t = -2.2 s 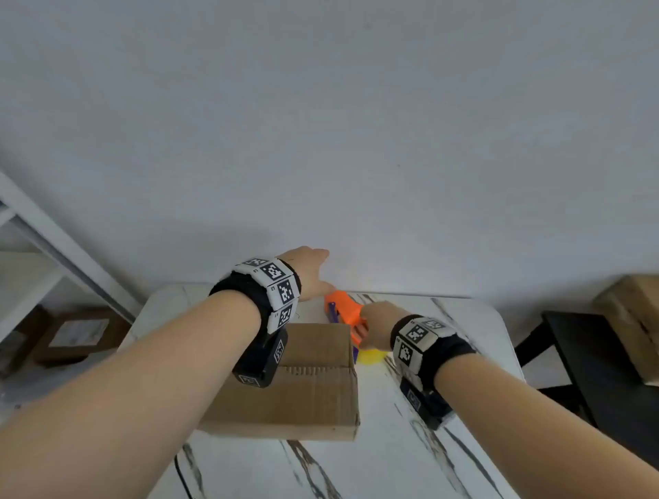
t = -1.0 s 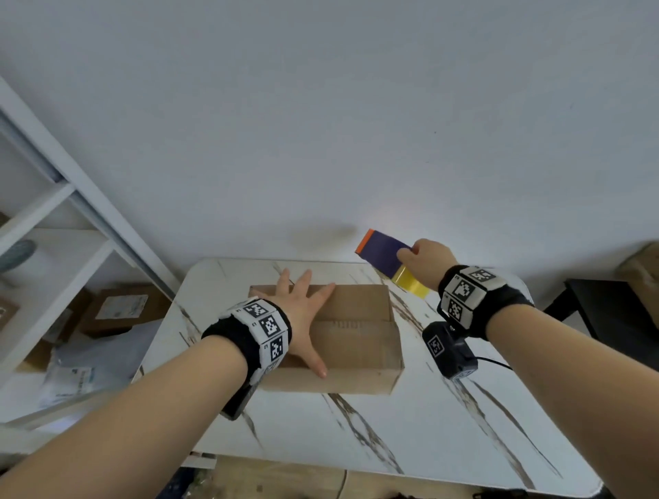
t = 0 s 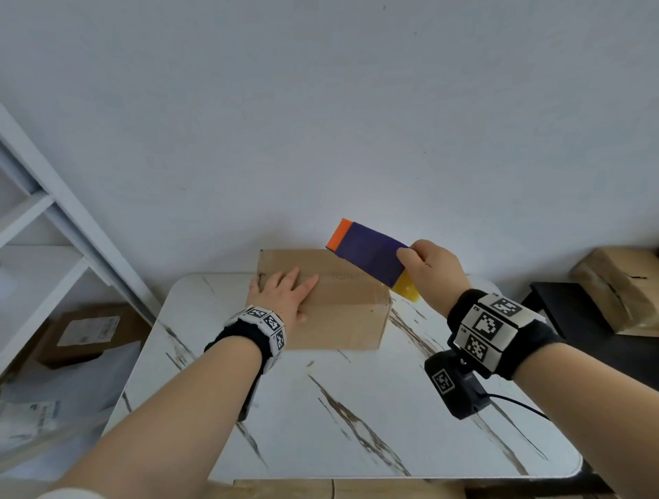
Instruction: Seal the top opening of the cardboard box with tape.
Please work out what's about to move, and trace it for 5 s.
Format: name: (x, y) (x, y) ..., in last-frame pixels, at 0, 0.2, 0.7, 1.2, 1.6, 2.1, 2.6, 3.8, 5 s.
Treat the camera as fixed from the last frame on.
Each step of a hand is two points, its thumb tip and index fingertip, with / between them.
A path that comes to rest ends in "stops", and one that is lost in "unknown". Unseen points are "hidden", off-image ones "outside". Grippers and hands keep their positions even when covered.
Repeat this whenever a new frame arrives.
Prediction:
purple and orange tape dispenser: (375, 257) (367, 258) (334, 260) (344, 255) (339, 260) (333, 265) (321, 266) (318, 268) (300, 276)
left hand: (306, 312)/(315, 273) (311, 297)/(306, 267) (274, 244)/(285, 250) (278, 249)/(286, 246) (276, 239)/(283, 245) (265, 252)/(275, 256) (258, 249)/(268, 254) (252, 269)/(260, 260) (227, 249)/(232, 254)
right hand: (403, 250)/(407, 269) (399, 245)/(410, 267) (362, 220)/(377, 248) (359, 222)/(364, 241) (354, 228)/(358, 245) (344, 233)/(352, 249) (331, 235)/(340, 251) (330, 236)/(334, 251) (308, 240)/(322, 270)

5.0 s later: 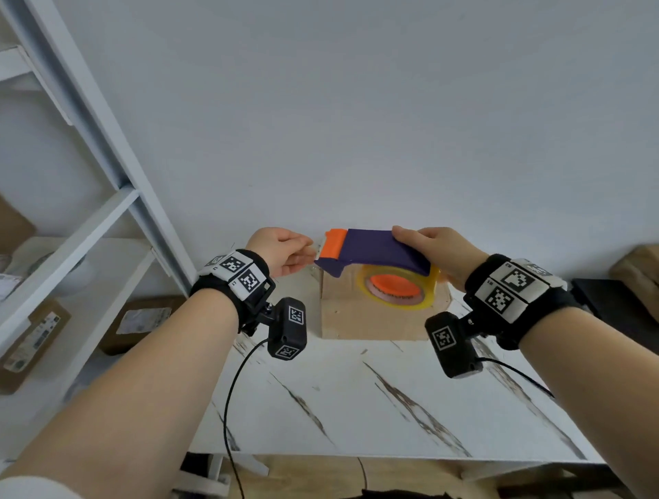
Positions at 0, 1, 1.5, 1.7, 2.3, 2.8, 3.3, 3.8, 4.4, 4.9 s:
purple and orange tape dispenser: (379, 261) (392, 239) (413, 242) (407, 240) (394, 243) (393, 246) (396, 247) (400, 249) (399, 252) (401, 243)
left hand: (306, 238)/(313, 241) (320, 229)/(322, 236) (302, 249)/(303, 250) (306, 257)/(301, 255) (309, 269)/(300, 264) (315, 272)/(316, 271) (319, 280)/(304, 272) (359, 308)/(341, 256) (364, 305)/(350, 255) (371, 307)/(348, 254)
right hand: (389, 228)/(398, 257) (385, 207)/(412, 228) (401, 215)/(421, 233) (393, 216)/(418, 230) (377, 220)/(407, 225) (378, 223)/(406, 230) (380, 225)/(409, 232) (383, 223)/(411, 230) (385, 225)/(403, 232) (399, 247)/(407, 208)

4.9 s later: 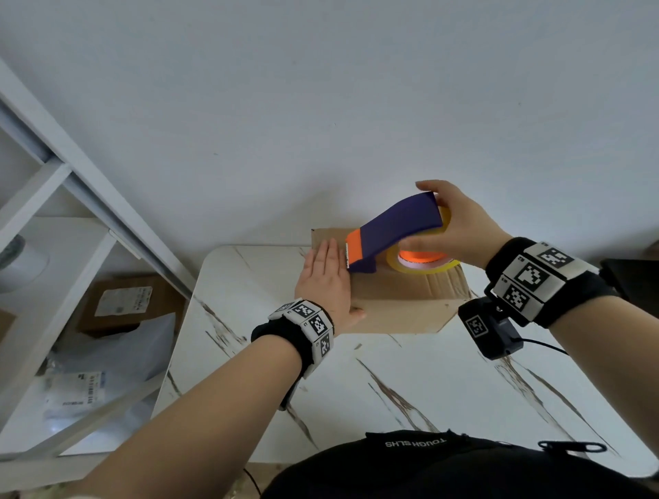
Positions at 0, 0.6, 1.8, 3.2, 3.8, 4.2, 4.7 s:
brown cardboard box: (384, 284) (379, 283) (386, 283) (387, 282) (387, 283) (384, 279) (360, 282)
purple and orange tape dispenser: (404, 234) (404, 234) (420, 244) (471, 238) (476, 248) (477, 251) (450, 256)
left hand: (366, 305)/(339, 240) (358, 304)/(341, 239) (376, 308)/(350, 238) (389, 301)/(364, 246) (390, 305)/(385, 254) (429, 308)/(410, 249) (398, 303)/(386, 251)
right hand: (402, 240)/(414, 186) (445, 243)/(413, 193) (435, 242)/(409, 209) (514, 227)/(465, 199) (518, 235)/(472, 211) (515, 236)/(471, 214) (479, 242)/(440, 218)

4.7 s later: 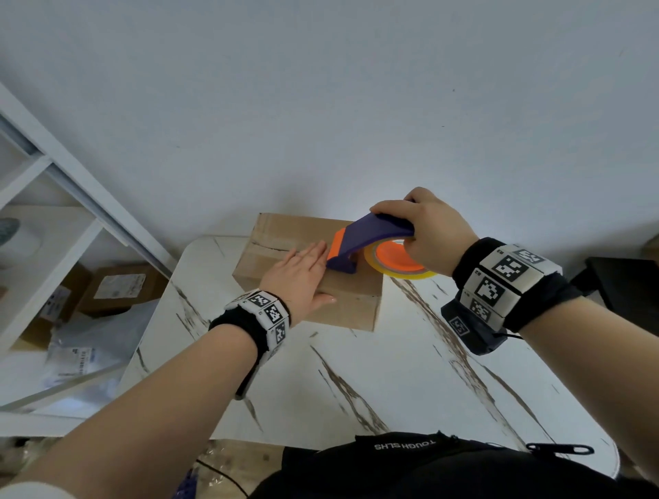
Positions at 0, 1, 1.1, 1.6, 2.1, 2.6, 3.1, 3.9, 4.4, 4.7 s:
brown cardboard box: (309, 270) (310, 271) (310, 271) (308, 267) (313, 260) (312, 261) (309, 259) (305, 257) stops
purple and orange tape dispenser: (382, 243) (442, 248) (440, 247) (441, 250) (467, 258) (448, 285) (399, 272) (394, 280) (413, 280) (429, 282)
left hand: (338, 290)/(331, 239) (348, 296)/(345, 248) (355, 295)/(344, 248) (389, 287)/(376, 238) (379, 280)/(375, 238) (380, 285)/(380, 239) (376, 286)/(383, 257) (370, 288)/(378, 253) (363, 286)/(372, 267) (372, 273)/(387, 240)
right hand: (409, 229)/(373, 205) (486, 241)/(441, 211) (482, 241)/(438, 211) (483, 245)/(440, 211) (517, 265)/(475, 221) (468, 285)/(441, 257) (409, 265)/(408, 252) (400, 260)/(401, 250) (418, 256)/(407, 243) (417, 271)/(411, 247)

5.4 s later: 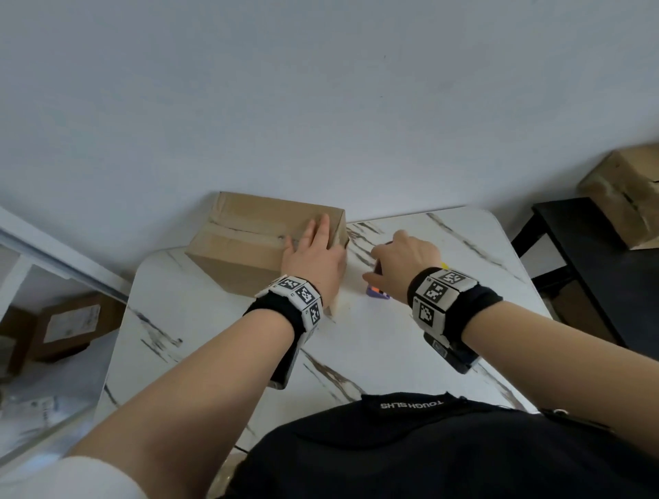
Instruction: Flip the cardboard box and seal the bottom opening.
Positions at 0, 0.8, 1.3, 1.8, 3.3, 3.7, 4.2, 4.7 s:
brown cardboard box: (270, 250) (264, 255) (255, 279) (247, 284) (241, 283) stops
purple and orange tape dispenser: (381, 282) (357, 258) (306, 257) (286, 284) (285, 286) (302, 306) (304, 317) (306, 317)
left hand: (336, 258)/(341, 254) (313, 278)/(282, 241) (267, 323)/(262, 277) (228, 296)/(229, 262) (247, 319)/(252, 286) (240, 336)/(234, 289) (237, 331)/(233, 289) (233, 333)/(250, 300)
right hand: (367, 273)/(379, 262) (348, 264)/(353, 256) (279, 270)/(307, 248) (248, 309)/(291, 266) (250, 308)/(285, 287) (259, 294)/(292, 276) (269, 287)/(297, 297) (268, 287)/(296, 297)

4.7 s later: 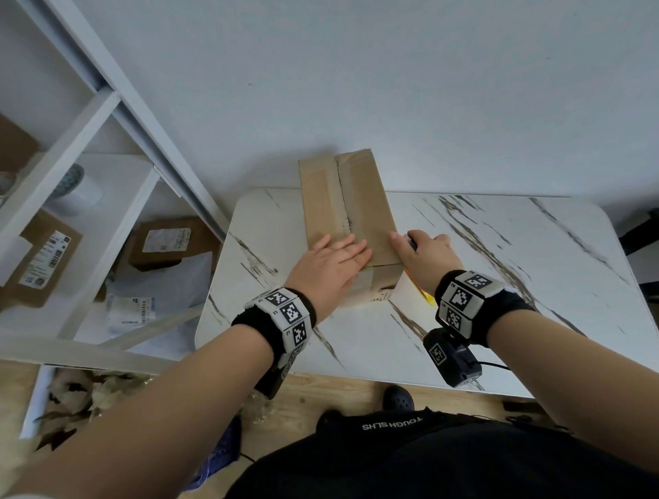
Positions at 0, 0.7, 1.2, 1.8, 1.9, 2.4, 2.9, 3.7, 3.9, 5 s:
purple and orange tape dispenser: (418, 268) (432, 224) (410, 204) (355, 241) (354, 246) (419, 242) (432, 231) (432, 232) (433, 232) (427, 235)
left hand: (356, 266)/(373, 241) (346, 261)/(352, 229) (320, 194)/(320, 181) (289, 230)/(288, 230) (286, 231)/(287, 233) (269, 243)/(272, 247) (292, 247)/(295, 257) (294, 243)/(301, 253) (295, 247)/(275, 256) (357, 279)/(364, 233)
right hand: (392, 232)/(405, 249) (436, 198)/(433, 197) (440, 164)/(440, 181) (355, 207)/(361, 211) (348, 221)/(360, 224) (418, 219)/(424, 220) (428, 210)/(432, 210) stops

